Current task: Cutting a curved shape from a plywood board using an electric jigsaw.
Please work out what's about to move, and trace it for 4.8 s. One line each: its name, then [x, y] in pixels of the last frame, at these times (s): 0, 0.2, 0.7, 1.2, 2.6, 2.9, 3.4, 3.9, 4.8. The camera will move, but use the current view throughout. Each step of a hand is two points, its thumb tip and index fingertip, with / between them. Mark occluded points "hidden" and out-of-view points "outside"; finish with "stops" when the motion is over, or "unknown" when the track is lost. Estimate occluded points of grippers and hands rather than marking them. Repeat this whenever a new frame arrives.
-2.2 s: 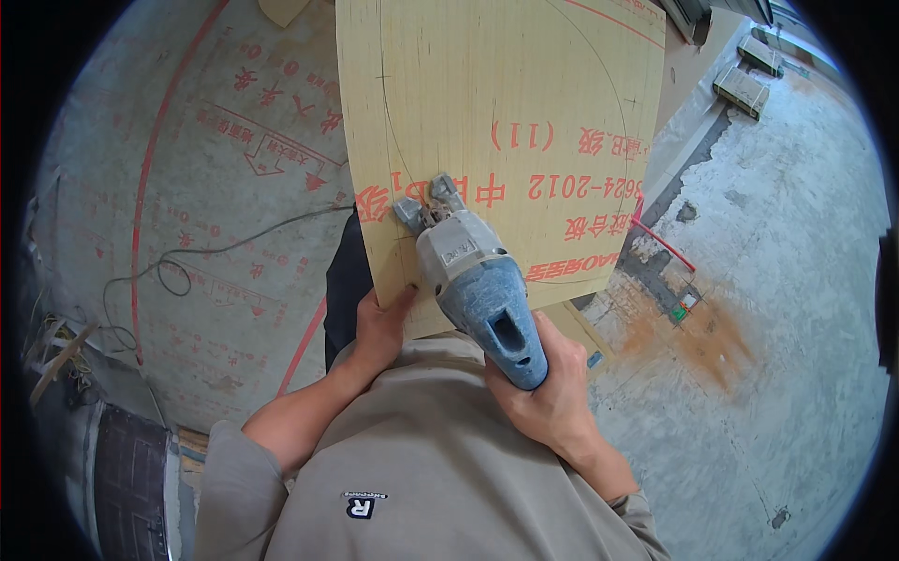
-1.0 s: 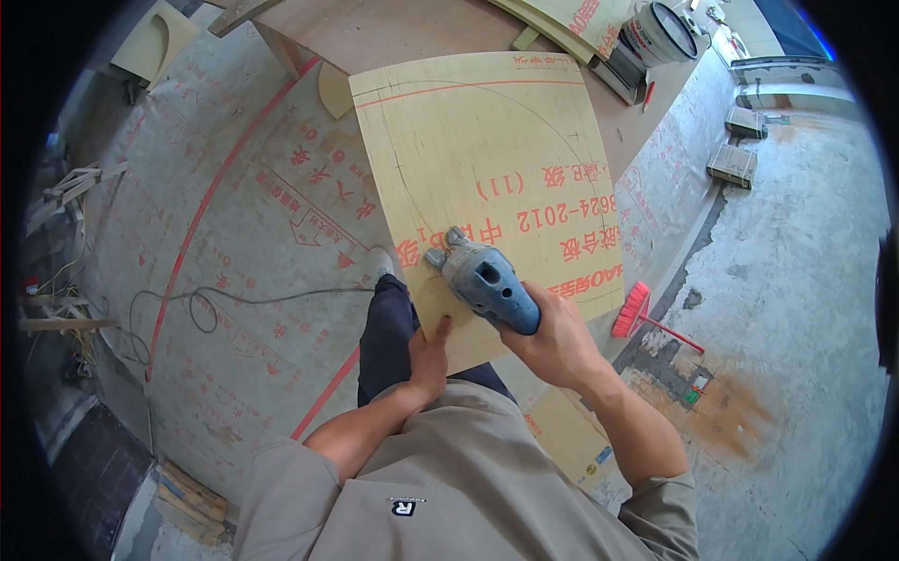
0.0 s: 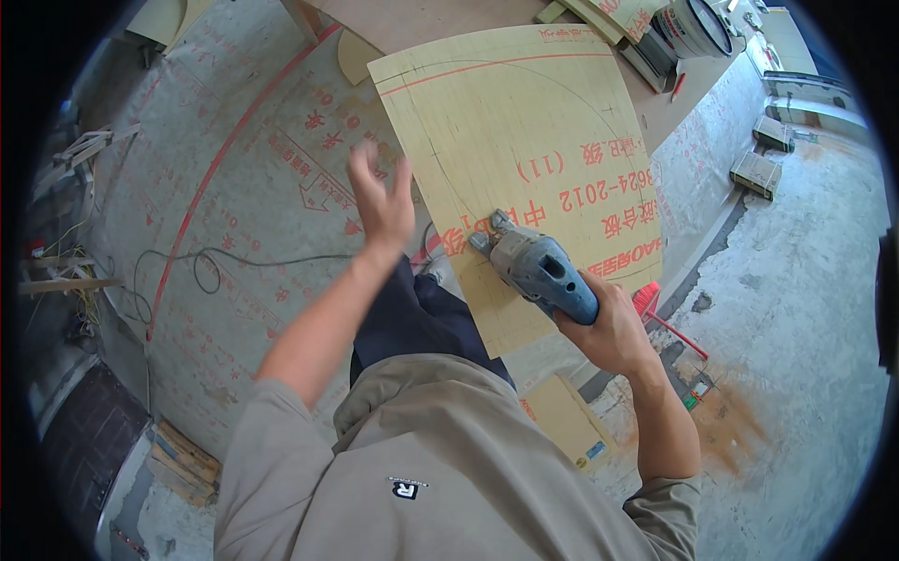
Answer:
left hand: [412, 158]/[386, 147] [453, 53]/[443, 17] [485, 60]/[475, 27] unknown

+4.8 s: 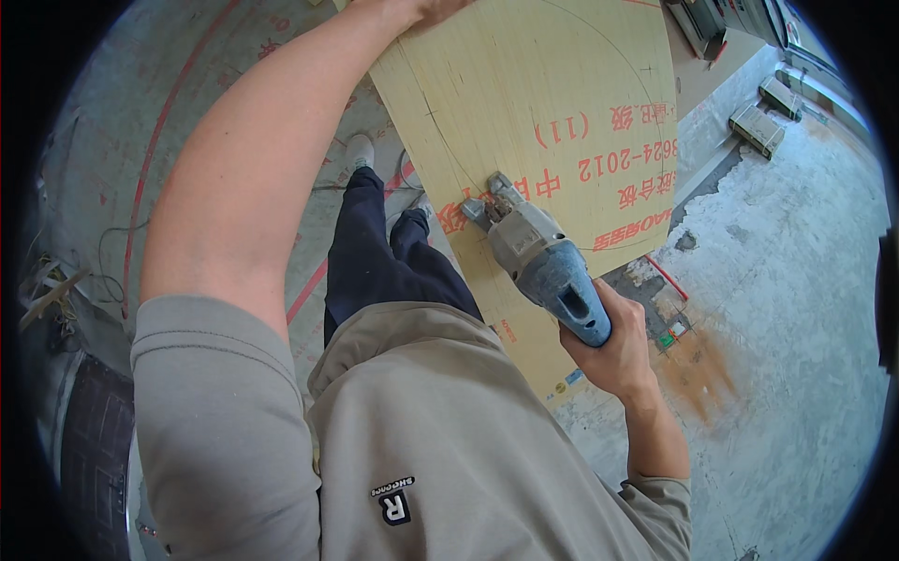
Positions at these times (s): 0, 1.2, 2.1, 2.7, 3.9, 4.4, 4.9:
blue and gray electric jigsaw: [539, 259] [531, 251] [528, 246] [540, 261] [533, 252] [526, 245] [524, 244]

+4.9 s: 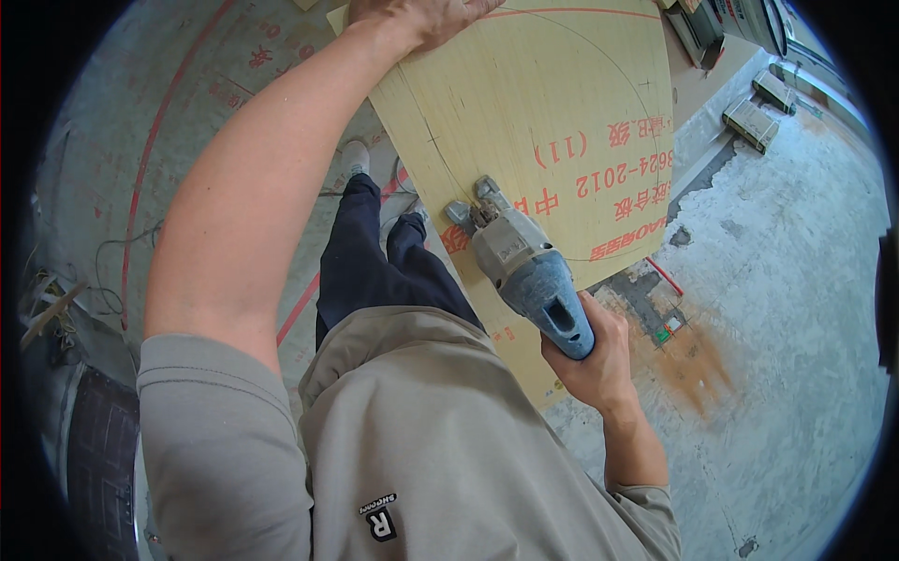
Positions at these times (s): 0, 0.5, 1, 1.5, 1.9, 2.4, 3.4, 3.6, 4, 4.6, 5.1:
left hand: outside outside outside [485, 5]/outside [477, 18]/outside unknown

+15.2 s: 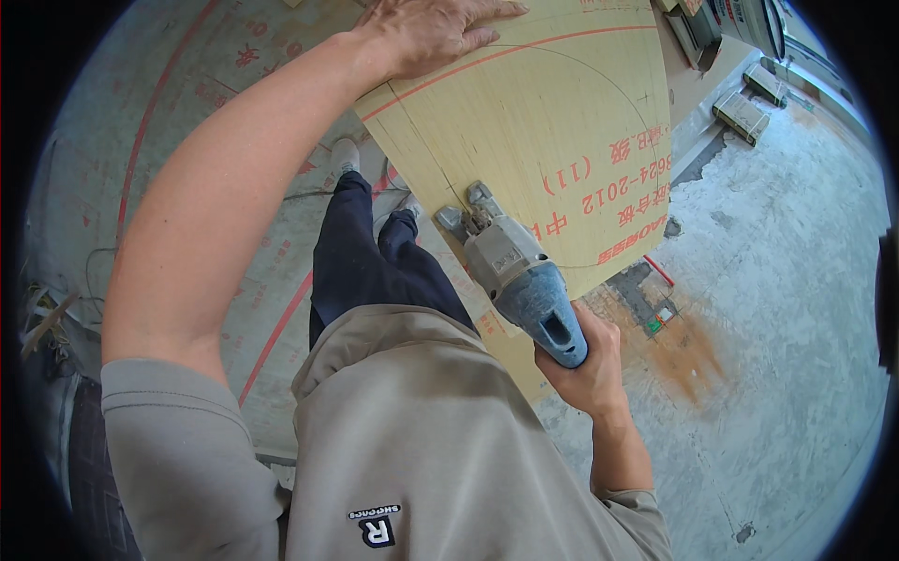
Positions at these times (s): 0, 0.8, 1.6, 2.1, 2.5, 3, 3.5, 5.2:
right hand: [542, 342]/[551, 328] [539, 340]/[548, 329] [541, 345]/[550, 330] [537, 342]/[548, 332] [534, 339]/[545, 326] [531, 337]/[543, 324] [523, 346]/[538, 322] [520, 341]/[536, 319]

